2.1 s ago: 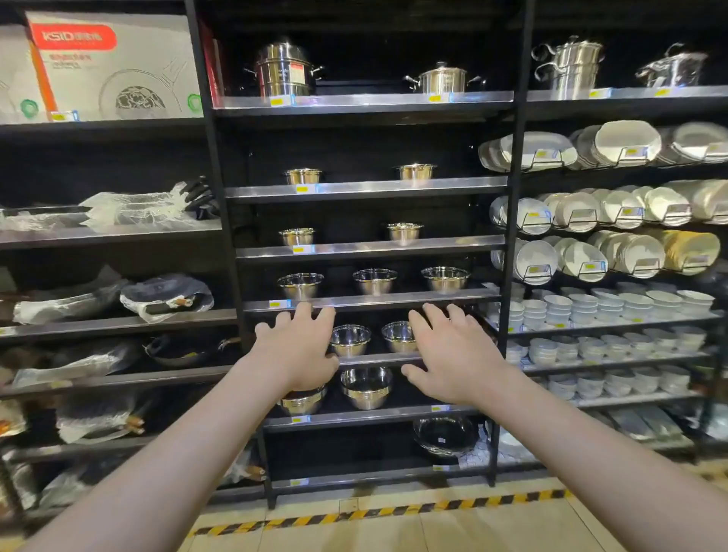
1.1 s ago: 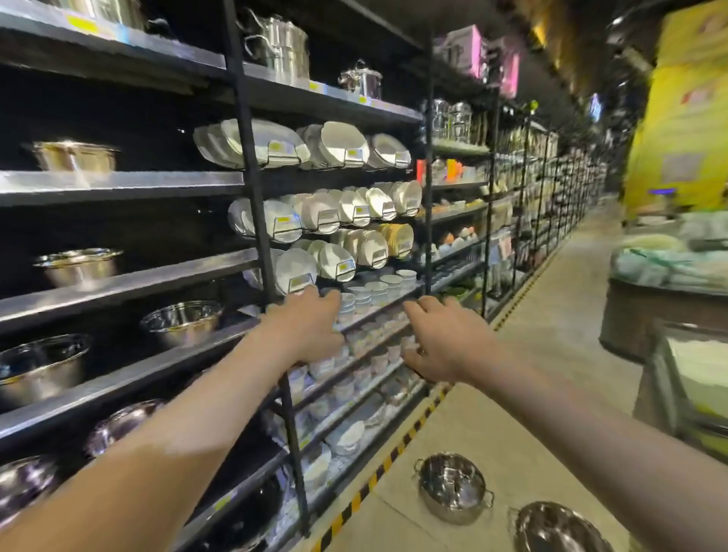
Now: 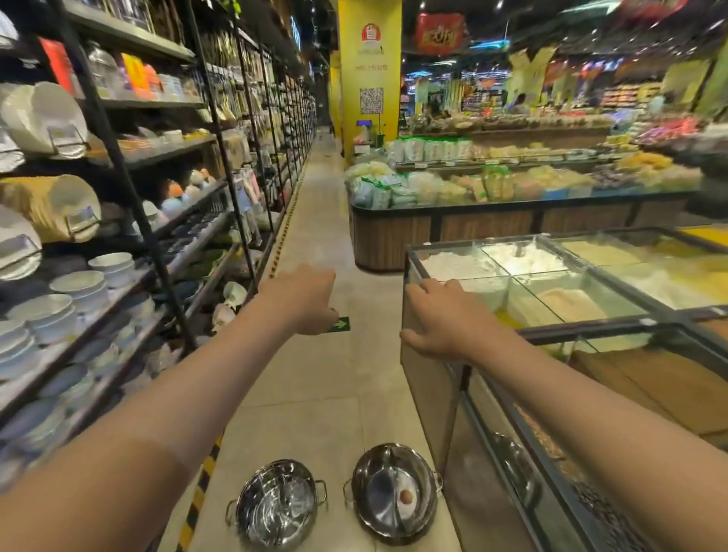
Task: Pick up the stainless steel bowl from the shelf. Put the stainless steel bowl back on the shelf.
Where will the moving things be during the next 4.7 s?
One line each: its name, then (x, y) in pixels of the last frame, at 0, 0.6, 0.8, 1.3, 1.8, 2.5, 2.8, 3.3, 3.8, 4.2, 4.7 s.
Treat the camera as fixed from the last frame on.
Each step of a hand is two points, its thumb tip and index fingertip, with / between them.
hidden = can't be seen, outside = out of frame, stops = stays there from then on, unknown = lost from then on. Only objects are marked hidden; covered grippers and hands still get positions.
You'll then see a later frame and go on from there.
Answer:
divided steel pot with red label: (392, 492) (392, 492) (392, 492) (392, 492) (392, 492) (378, 516) (380, 513) (366, 425) (344, 351) (290, 375) outside
left hand: (335, 310)/(329, 281) (352, 389)/(347, 373) (357, 440)/(352, 423) (367, 514)/(361, 506) (351, 530)/(346, 530) (352, 515)/(339, 494) (351, 508)/(337, 488) (334, 419)/(319, 405) (306, 340)/(282, 339) (218, 379)/(181, 392) outside
right hand: (399, 330)/(412, 300) (376, 395)/(383, 380) (388, 447)/(393, 432) (398, 527)/(404, 512) (391, 546)/(393, 535) (406, 516)/(419, 487) (406, 508)/(419, 482) (394, 423)/(413, 403) (377, 343)/(399, 319) (325, 343)/(344, 323) (78, 511)/(126, 449)

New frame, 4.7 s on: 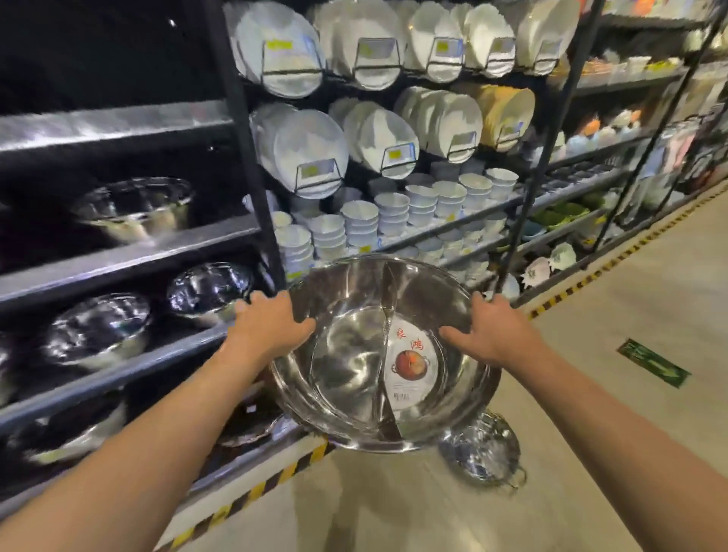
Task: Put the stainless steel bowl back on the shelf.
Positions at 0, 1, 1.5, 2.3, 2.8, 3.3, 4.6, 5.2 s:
divided steel pot with red label: (384, 353) outside outside outside (147, 534) (143, 510) (118, 490) (118, 490)
left hand: (311, 320)/(281, 317) outside outside outside (104, 544)/(84, 547) (115, 549)/(95, 547) (121, 517)/(105, 512) (26, 523)/(14, 519)
right hand: (440, 329)/(474, 317) outside/(57, 429) (3, 481)/(84, 419) (183, 519)/(208, 486) (181, 497)/(199, 469) (179, 478)/(199, 453) (158, 491)/(174, 471) (98, 488)/(113, 471)

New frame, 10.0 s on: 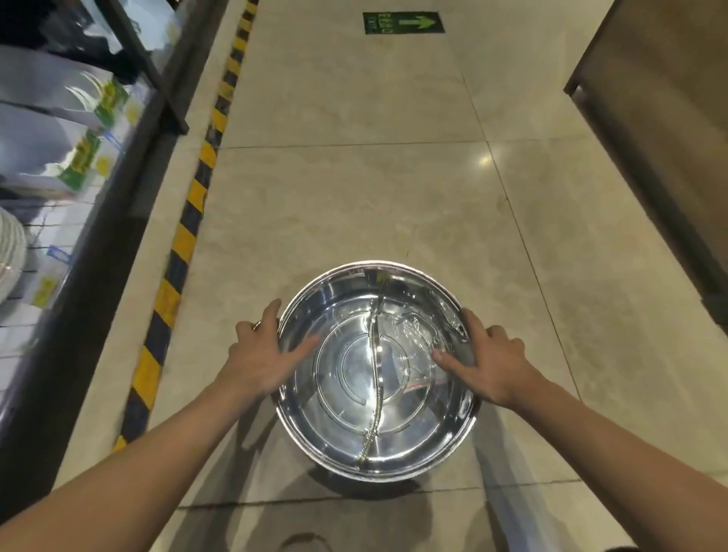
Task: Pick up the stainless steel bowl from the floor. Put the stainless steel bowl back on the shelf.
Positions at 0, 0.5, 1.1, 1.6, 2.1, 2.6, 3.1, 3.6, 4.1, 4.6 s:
divided steel pot with glass lid: (377, 371) (429, 231) hidden hidden hidden hidden hidden hidden hidden hidden
left hand: (321, 334)/(278, 299) (306, 151)/(246, 131) unknown
right hand: (433, 352)/(461, 307) (545, 192)/(580, 145) unknown

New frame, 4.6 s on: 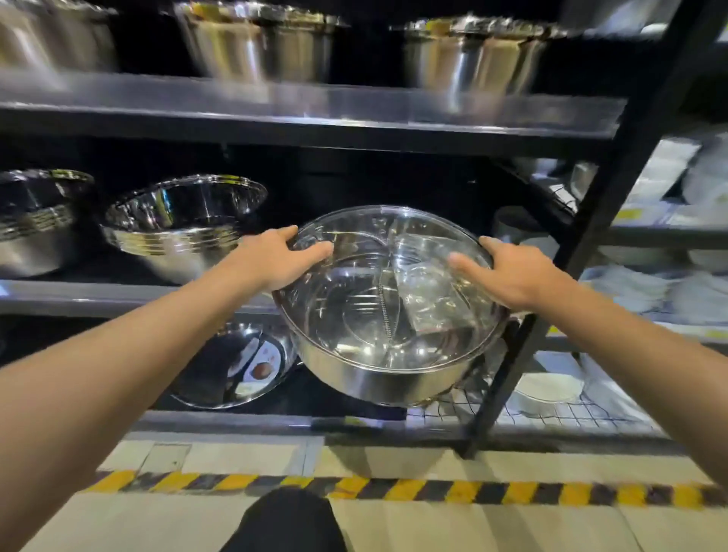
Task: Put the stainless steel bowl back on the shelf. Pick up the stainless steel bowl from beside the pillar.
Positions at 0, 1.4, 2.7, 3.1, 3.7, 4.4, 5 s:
divided steel pot with glass lid: (390, 302) (384, 278) (400, 226) (400, 226) (400, 226) (400, 226) hidden
left hand: (334, 242)/(294, 226) (362, 306)/(316, 245) (354, 239)/(328, 229) outside unknown
right hand: (450, 255)/(482, 238) (413, 306)/(460, 245) (450, 257)/(457, 242) outside unknown

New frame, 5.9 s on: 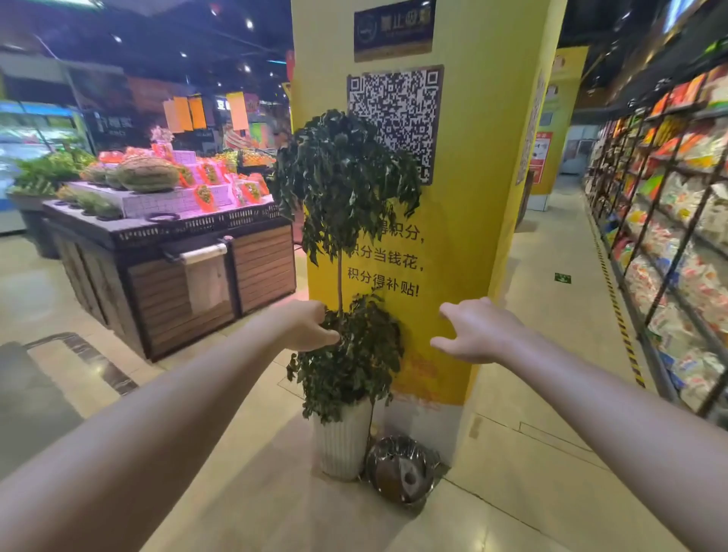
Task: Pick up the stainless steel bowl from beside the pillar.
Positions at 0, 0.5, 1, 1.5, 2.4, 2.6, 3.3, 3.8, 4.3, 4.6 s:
divided steel pot with red label: (402, 471) (402, 471) (402, 471) (402, 471) (404, 503) (405, 508) (437, 456) (500, 335) (589, 299) (714, 384)
left hand: (338, 335)/(320, 321) (369, 267)/(358, 260) (449, 296)/(446, 289) (413, 429)/(408, 419) (377, 491)/(373, 469) (376, 492)/(372, 475) (409, 429)/(409, 416) (463, 297)/(466, 295) (547, 250)/(550, 249) (660, 306)/(673, 304)
right hand: (429, 340)/(444, 323) (438, 283)/(451, 273) (485, 315)/(501, 316) (439, 442)/(450, 442) (419, 509)/(423, 507) (428, 511)/(447, 502) (467, 451)/(485, 442) (543, 325)/(562, 330) (637, 286)/(682, 298) outside

